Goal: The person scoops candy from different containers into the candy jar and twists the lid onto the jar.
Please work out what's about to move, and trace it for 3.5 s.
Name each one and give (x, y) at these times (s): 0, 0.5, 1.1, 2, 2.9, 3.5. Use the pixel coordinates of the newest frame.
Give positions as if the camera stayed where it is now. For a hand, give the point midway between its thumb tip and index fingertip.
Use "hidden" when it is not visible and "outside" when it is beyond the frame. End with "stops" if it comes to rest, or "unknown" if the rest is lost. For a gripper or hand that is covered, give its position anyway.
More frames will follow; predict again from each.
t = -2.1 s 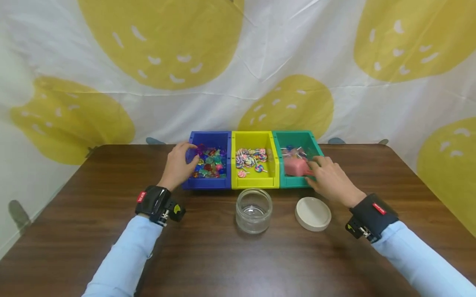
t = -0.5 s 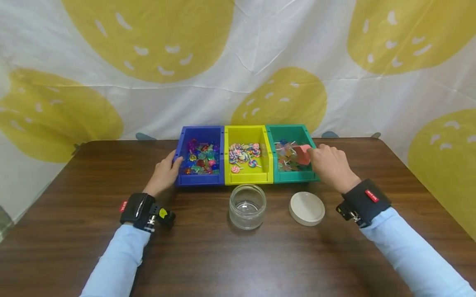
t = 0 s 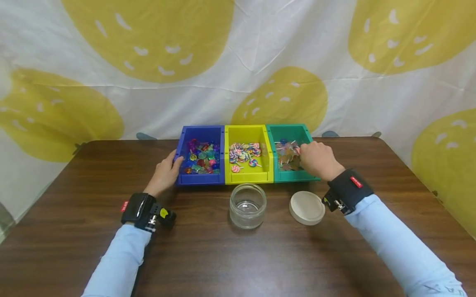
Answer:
pink plastic scoop: (298, 157) (297, 155) (291, 155) (288, 148) (294, 148) (286, 156)
left hand: (181, 152) (181, 152) (182, 152) (182, 153) (195, 149) (230, 176)
right hand: (296, 158) (300, 151) (295, 160) (289, 159) (294, 160) (292, 170)

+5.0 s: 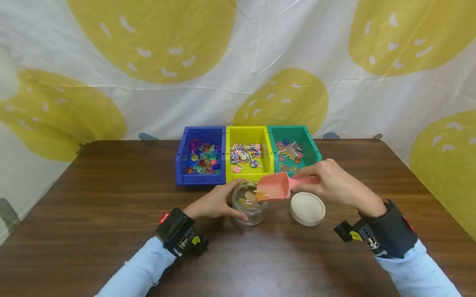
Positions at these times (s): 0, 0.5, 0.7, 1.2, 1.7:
pink plastic scoop: (277, 186) (279, 185) (279, 184) (278, 170) (261, 157)
left hand: (244, 195) (245, 195) (245, 195) (237, 186) (187, 154)
right hand: (286, 183) (286, 181) (287, 181) (287, 168) (265, 159)

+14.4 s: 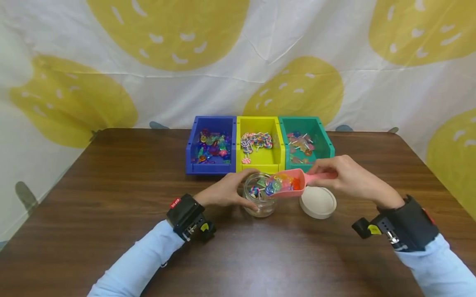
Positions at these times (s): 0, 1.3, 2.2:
pink plastic scoop: (289, 182) (290, 176) (270, 151)
left hand: (254, 186) (250, 182) (193, 145)
right hand: (301, 181) (298, 171) (270, 147)

